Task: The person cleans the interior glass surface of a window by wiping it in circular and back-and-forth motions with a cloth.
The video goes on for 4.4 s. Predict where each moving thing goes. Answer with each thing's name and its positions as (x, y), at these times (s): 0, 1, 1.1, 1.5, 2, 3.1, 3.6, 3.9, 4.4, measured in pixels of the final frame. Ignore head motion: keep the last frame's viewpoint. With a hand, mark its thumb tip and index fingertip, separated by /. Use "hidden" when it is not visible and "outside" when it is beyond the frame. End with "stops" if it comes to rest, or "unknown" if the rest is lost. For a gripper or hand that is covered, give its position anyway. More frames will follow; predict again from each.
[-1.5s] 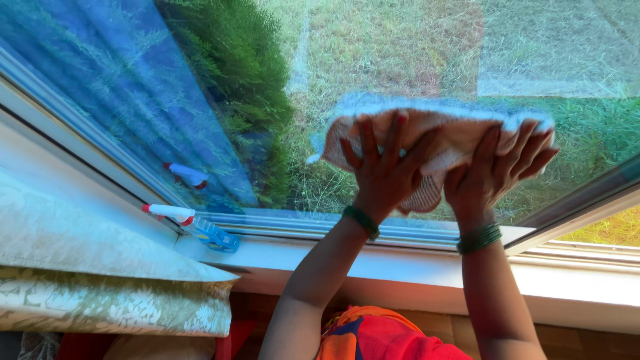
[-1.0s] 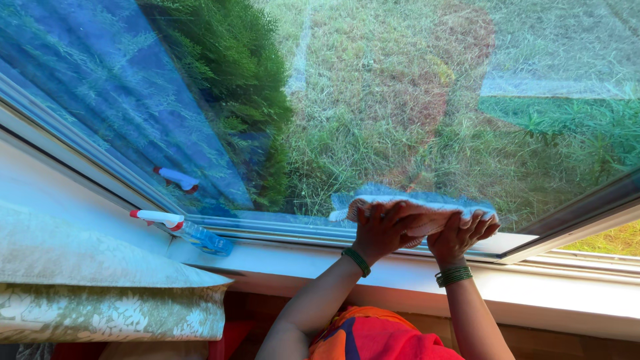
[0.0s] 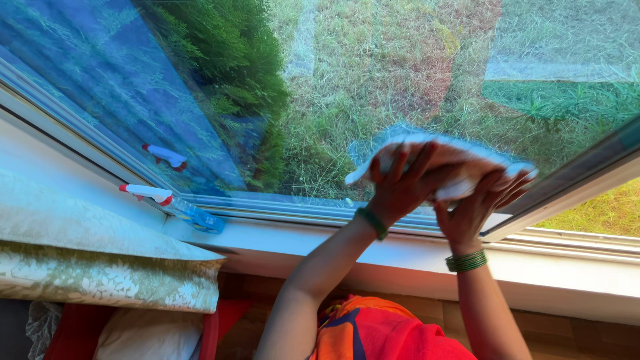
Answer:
white checked cleaning cloth: (445, 168) (476, 181) (467, 185) (435, 213) (414, 215) (399, 173) (380, 210) (373, 222) (363, 172)
left hand: (449, 182)/(452, 159) (466, 183)/(476, 168) (458, 189)/(468, 176) (431, 214)/(445, 202) (403, 219)/(417, 209) (382, 173)/(388, 160) (370, 209)/(371, 206) (359, 224)/(369, 217) (351, 178)/(348, 161)
right hand: (435, 194)/(506, 170) (466, 179)/(539, 169) (458, 185)/(526, 178) (436, 216)/(472, 206) (419, 226)/(447, 208) (395, 179)/(436, 157) (387, 211)/(397, 197) (386, 232)/(387, 214) (373, 179)/(383, 154)

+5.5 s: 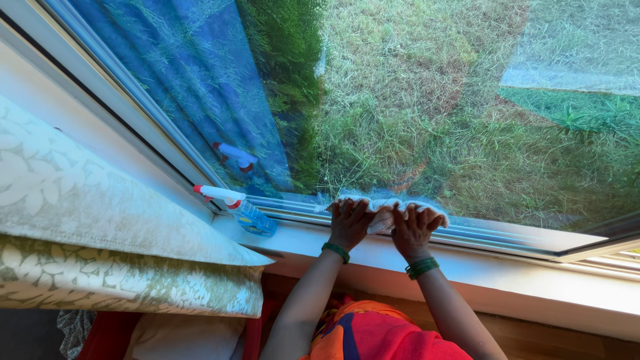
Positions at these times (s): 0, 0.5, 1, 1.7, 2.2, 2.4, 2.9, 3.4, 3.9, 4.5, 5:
white checked cleaning cloth: (383, 214) (373, 204) (363, 164) (358, 216) (383, 231) (402, 218) (482, 170) (448, 218) (431, 236) (489, 200) (531, 193)
left hand: (370, 214)/(372, 213) (358, 214)/(358, 197) (353, 174)/(341, 155) (346, 222)/(344, 208) (370, 240)/(375, 224) (388, 226)/(392, 214) (465, 177)/(469, 159) (440, 218)/(436, 215) (419, 239)/(429, 234) (476, 203)/(490, 192) (513, 196)/(524, 183)
right hand: (400, 217)/(397, 204) (386, 217)/(384, 197) (372, 172)/(377, 151) (376, 223)/(369, 211) (401, 242)/(393, 224) (421, 231)/(420, 209) (470, 176)/(534, 154) (445, 217)/(479, 208) (445, 242)/(450, 226) (487, 202)/(533, 188) (519, 194)/(593, 183)

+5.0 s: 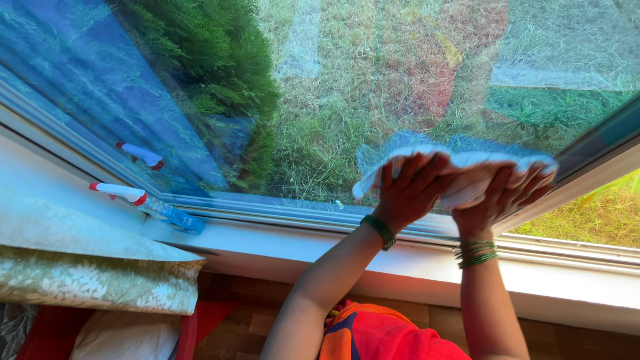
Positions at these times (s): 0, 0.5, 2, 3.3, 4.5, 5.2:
white checked cleaning cloth: (460, 177) (430, 221) (370, 188) (329, 186) (325, 217) (375, 207)
left hand: (443, 181)/(451, 168) (412, 222)/(428, 214) (361, 192)/(358, 181) (317, 195)/(316, 176) (314, 223)/(316, 214) (356, 215)/(367, 203)
right hand: (454, 180)/(513, 164) (428, 221)/(463, 211) (380, 193)/(394, 173) (344, 199)/(344, 176) (347, 224)/(333, 212) (398, 218)/(392, 201)

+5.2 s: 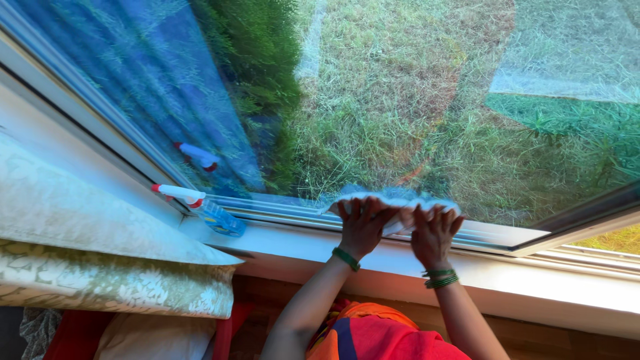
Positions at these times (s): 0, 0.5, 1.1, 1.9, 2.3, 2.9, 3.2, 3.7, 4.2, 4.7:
white checked cleaning cloth: (400, 212) (450, 190) (433, 233) (448, 224) (514, 189) (454, 235) (450, 239) (420, 235) (397, 182) (392, 166)
left hand: (382, 219)/(395, 207) (435, 189)/(445, 177) (412, 233)/(429, 229) (429, 232)/(448, 219) (492, 195)/(508, 181) (447, 234)/(462, 226) (439, 240)/(459, 234) (407, 238)/(422, 226) (378, 180)/(393, 169) (375, 168)/(381, 153)
right hand: (421, 223)/(417, 206) (453, 194)/(488, 174) (446, 232)/(454, 220) (461, 235)/(470, 214) (507, 198)/(571, 181) (453, 239)/(482, 226) (441, 247)/(475, 237) (418, 246)/(450, 230) (405, 193)/(423, 169) (401, 174)/(419, 148)

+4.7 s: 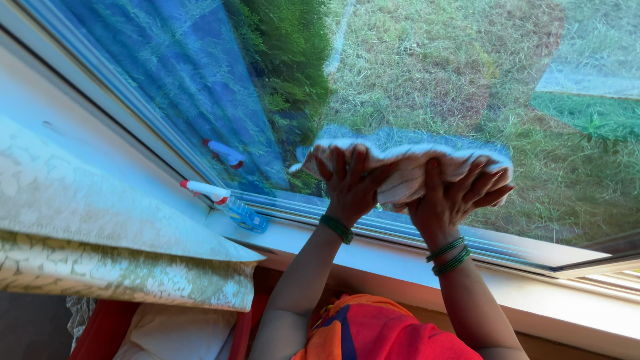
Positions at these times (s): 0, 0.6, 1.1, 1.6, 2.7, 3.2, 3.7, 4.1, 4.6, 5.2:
white checked cleaning cloth: (404, 174) (379, 213) (359, 229) (346, 176) (339, 217) (348, 216) (335, 134) (350, 194) (361, 228) (399, 202)
left hand: (386, 176)/(392, 162) (363, 214)/(371, 209) (344, 237)/(354, 225) (342, 186)/(332, 164) (334, 228)/(324, 209) (342, 230)/(332, 206) (327, 151)/(311, 120) (343, 198)/(334, 184) (346, 239)/(350, 221) (385, 209)/(386, 190)
right hand: (413, 182)/(433, 156) (387, 222)/(391, 205) (377, 240)/(366, 222) (364, 193)/(358, 166) (351, 225)/(337, 210) (371, 228)/(351, 212) (366, 156)/(357, 127) (373, 205)/(365, 192) (388, 239)/(373, 226) (424, 214)/(423, 191)

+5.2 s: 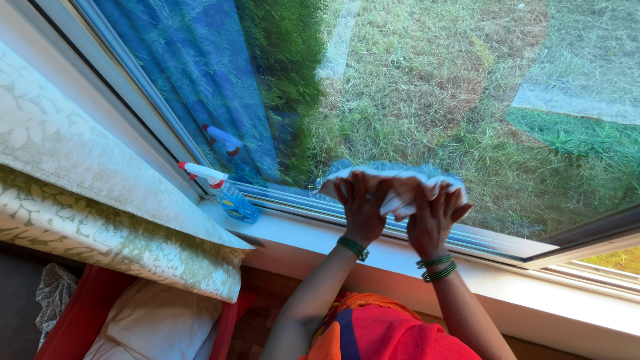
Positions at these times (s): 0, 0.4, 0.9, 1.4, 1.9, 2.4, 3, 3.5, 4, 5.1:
white checked cleaning cloth: (398, 193) (468, 153) (448, 213) (433, 241) (446, 224) (548, 173) (482, 234) (455, 250) (436, 220) (426, 221)
left hand: (385, 199)/(387, 180) (440, 163)/(455, 141) (431, 214)/(445, 204) (415, 240)/(432, 234) (425, 235)/(441, 218) (532, 181)/(551, 162) (481, 240)/(493, 226) (446, 258)/(463, 244) (418, 228)/(434, 215) (407, 220)/(415, 214)
right hand: (421, 206)/(421, 184) (486, 173)/(510, 143) (452, 219)/(484, 212) (447, 247)/(449, 236) (464, 244)/(474, 220) (537, 189)/(613, 168) (473, 236)/(523, 233) (447, 259)/(477, 247) (432, 230)/(461, 213) (420, 225)/(450, 212)

